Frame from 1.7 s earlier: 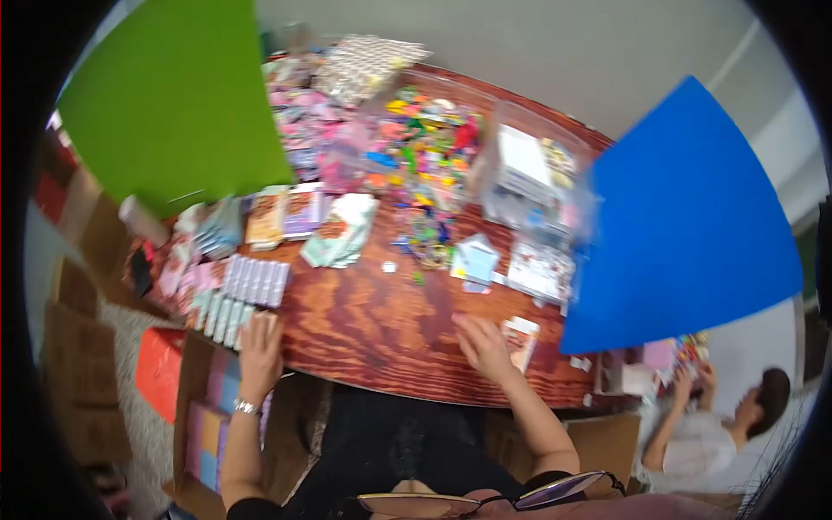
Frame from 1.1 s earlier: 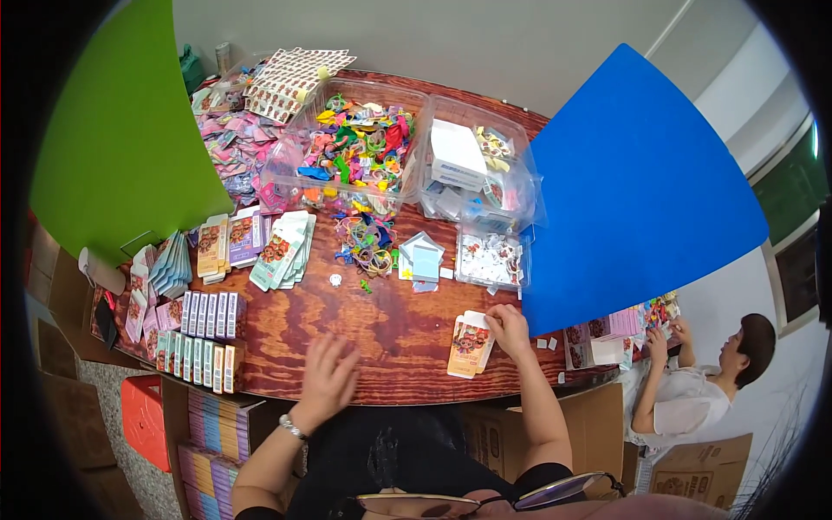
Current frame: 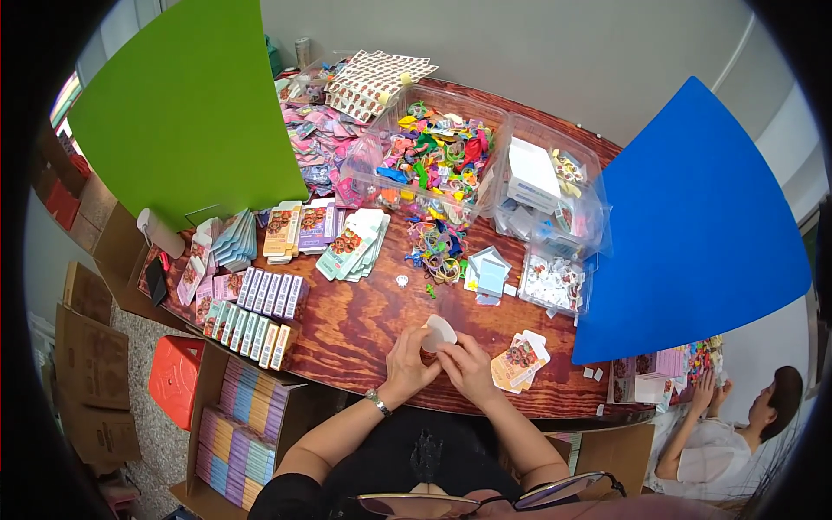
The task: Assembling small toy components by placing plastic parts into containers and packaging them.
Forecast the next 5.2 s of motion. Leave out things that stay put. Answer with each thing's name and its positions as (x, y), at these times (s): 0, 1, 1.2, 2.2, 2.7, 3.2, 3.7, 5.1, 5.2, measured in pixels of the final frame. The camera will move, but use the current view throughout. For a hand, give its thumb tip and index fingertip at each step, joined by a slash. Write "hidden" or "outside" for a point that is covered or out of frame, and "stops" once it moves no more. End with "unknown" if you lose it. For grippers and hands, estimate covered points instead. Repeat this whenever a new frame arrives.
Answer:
orange printed carton: (437, 335) (434, 345) (434, 347) (431, 348) (418, 342) (416, 339) (413, 327) (392, 329) (392, 333)
light blue card: (491, 278) (491, 278) (491, 278) (491, 278) (491, 278) (485, 277) (435, 314) (396, 320) (397, 323)
left hand: (439, 355)/(428, 328) (446, 363)/(425, 322) (444, 362)/(424, 322) (434, 363)/(424, 318) (439, 371)/(419, 317) (430, 362)/(408, 331) (430, 348)/(403, 321) (405, 349)/(383, 317) (403, 352)/(383, 320)
right hand: (441, 354)/(443, 341) (440, 343)/(441, 334) (441, 345)/(439, 334) (440, 351)/(445, 326) (432, 344)/(423, 337) (487, 293)/(488, 262) (464, 315)/(462, 310) (458, 272)/(458, 269) (462, 273)/(462, 269)

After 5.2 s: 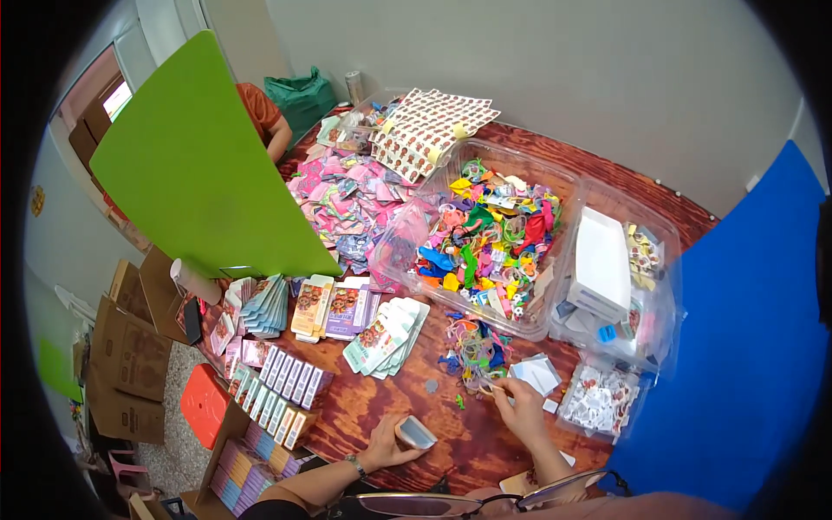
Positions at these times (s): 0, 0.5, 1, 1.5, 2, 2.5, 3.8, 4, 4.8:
orange printed carton: (413, 434) (415, 445) (420, 435) (427, 421) (428, 434) (421, 431) (416, 436) (432, 433) (442, 441)
small pale plastic ring toy: (487, 386) (473, 424) (473, 415) hidden hidden hidden hidden hidden hidden
left hand: (424, 449)/(408, 416) (419, 458)/(407, 425) (428, 449)/(412, 416) (436, 441)/(415, 410) (443, 453)/(418, 427) (432, 450)/(412, 419) (430, 454)/(411, 426) (442, 451)/(424, 423) (445, 458)/(430, 430)
right hand: (498, 389)/(500, 383) (478, 418)/(472, 416) (470, 422)/(474, 409) (470, 401)/(473, 390) (433, 441)/(427, 430) (572, 390)/(576, 378) (593, 373)/(601, 373) (598, 379)/(601, 381) (556, 398)/(558, 386)

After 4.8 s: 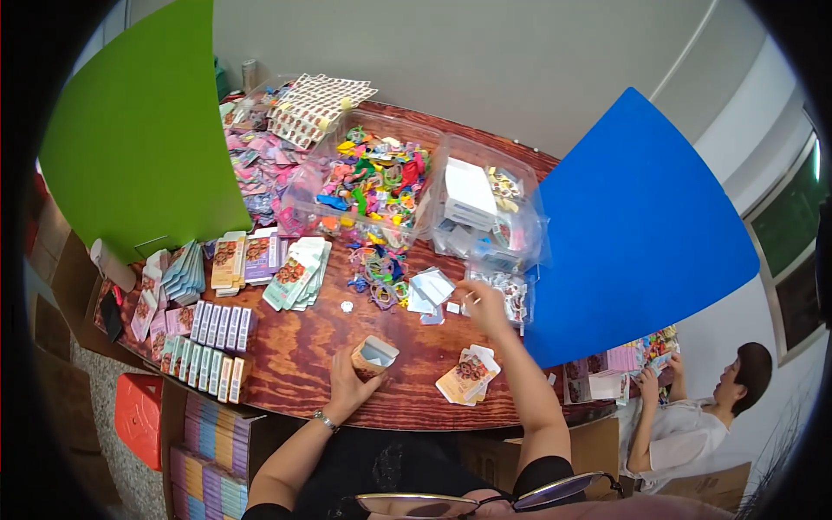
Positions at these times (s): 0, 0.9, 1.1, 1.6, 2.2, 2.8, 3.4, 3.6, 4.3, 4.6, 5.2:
orange printed carton: (373, 356) (379, 351) (376, 352) (376, 350) (368, 360) (370, 358) (368, 352) (371, 356) (355, 377) stops
left hand: (380, 374)/(360, 346) (392, 368)/(370, 338) (388, 370)/(353, 332) (388, 368)/(355, 335) (376, 367)/(355, 342) (377, 371)/(357, 346) (380, 373)/(349, 339) (377, 373)/(352, 345) (367, 380)/(344, 356) (366, 387)/(345, 365) (363, 383)/(341, 359)
right hand: (459, 294)/(458, 284) (398, 352)/(392, 343) (395, 358)/(392, 344) (384, 361)/(386, 343) (378, 360)/(380, 353) (382, 360)/(381, 351) (381, 371)/(384, 351) (383, 368)/(384, 352) (372, 382)/(372, 373) (375, 387)/(371, 379) (374, 378)/(370, 369)

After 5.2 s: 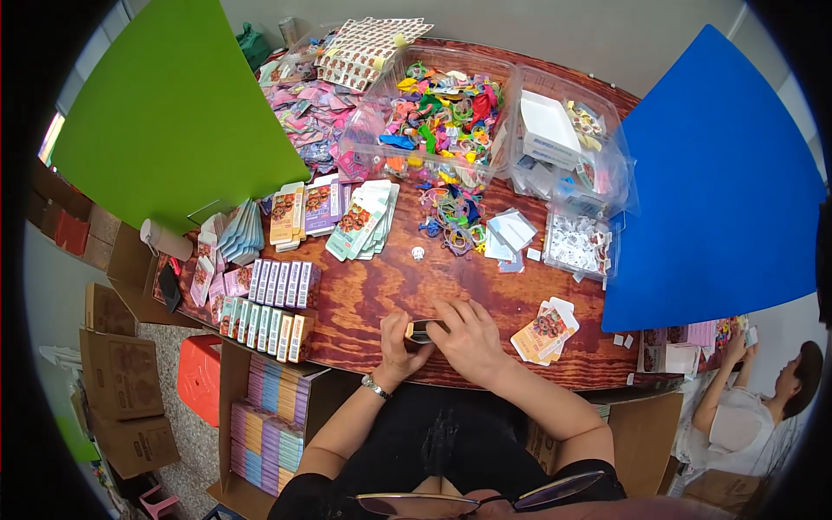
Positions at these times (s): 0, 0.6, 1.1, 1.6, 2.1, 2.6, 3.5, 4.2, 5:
orange printed carton: (419, 333) (427, 321) (426, 318) (411, 344) (416, 343) (414, 340) (390, 280) (368, 277) (427, 298)
left hand: (431, 338)/(406, 315) (437, 339)/(408, 310) (438, 338)/(407, 308) (431, 339)/(392, 315) (438, 340)/(394, 309) (434, 339)/(399, 312) (412, 263)/(357, 247) (406, 273)/(354, 244) (440, 314)/(402, 283)
right hand: (441, 336)/(437, 326) (439, 338)/(433, 316) (435, 333)/(432, 315) (432, 351)/(433, 344) (436, 356)/(440, 349) (435, 349)/(435, 339) (420, 325)/(434, 320) (409, 311)/(396, 295) (441, 312)/(441, 297)

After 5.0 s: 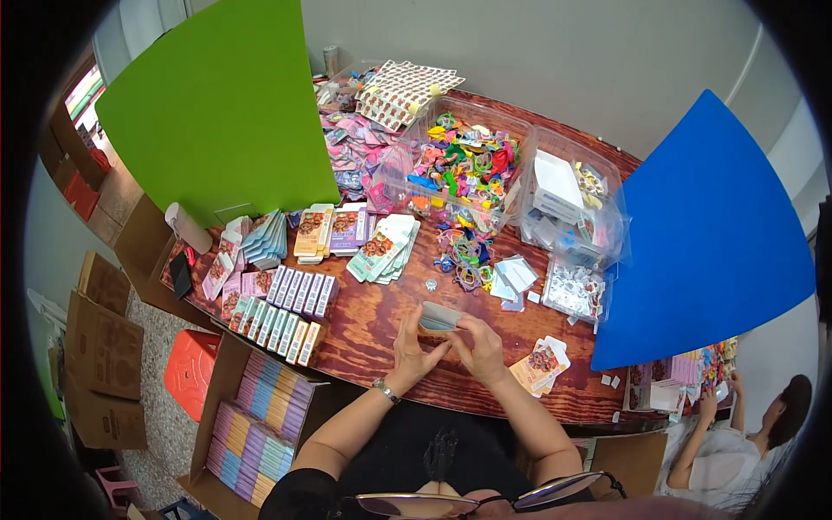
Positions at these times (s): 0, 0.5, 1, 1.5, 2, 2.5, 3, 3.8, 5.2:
orange printed carton: (437, 322) (439, 340) (440, 343) (435, 342) (432, 341) (437, 344) (433, 340) (308, 335) (319, 348)
orange printed carton: hidden hidden hidden hidden (534, 366) (534, 366) (534, 366) (533, 365) (456, 335)
left hand: (445, 340)/(417, 305) (440, 355)/(426, 326) (431, 354)/(433, 340) (431, 350)/(430, 338) (431, 349)/(424, 336) (431, 352)/(432, 343) (433, 352)/(433, 336) (318, 345)/(320, 322) (460, 352)/(443, 314)
right hand: (449, 335)/(451, 321) (459, 346)/(455, 336) (457, 347)/(453, 335) (445, 348)/(438, 336) (443, 348)/(437, 340) (455, 353)/(447, 338) (452, 351)/(444, 336) (537, 360)/(552, 338) (459, 357)/(464, 338)

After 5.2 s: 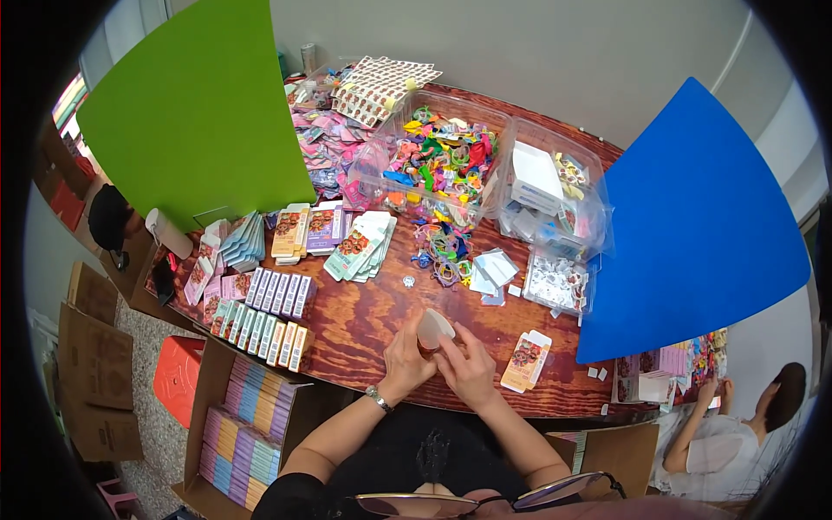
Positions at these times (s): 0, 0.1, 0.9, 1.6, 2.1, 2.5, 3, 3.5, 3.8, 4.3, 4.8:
orange printed carton: (433, 333) (433, 333) (444, 339) (455, 345) (444, 351) (440, 354) stops
left hand: (440, 349)/(420, 311) (439, 348)/(420, 313) (440, 365)/(432, 335) (446, 365)/(436, 335) (444, 371)/(441, 338) (440, 374)/(434, 332) (436, 375)/(428, 329) (431, 372)/(423, 329) (432, 372)/(420, 327) (432, 370)/(420, 327) (433, 367)/(425, 320)
right hand: (439, 354)/(442, 335) (435, 355)/(438, 335) (436, 356)/(440, 343) (460, 339)/(463, 318) (451, 351)/(447, 337) (450, 353)/(446, 336) (448, 356)/(443, 343) (448, 362)/(444, 350) (449, 356)/(450, 344) (446, 369)/(447, 347) (444, 357)/(446, 338)

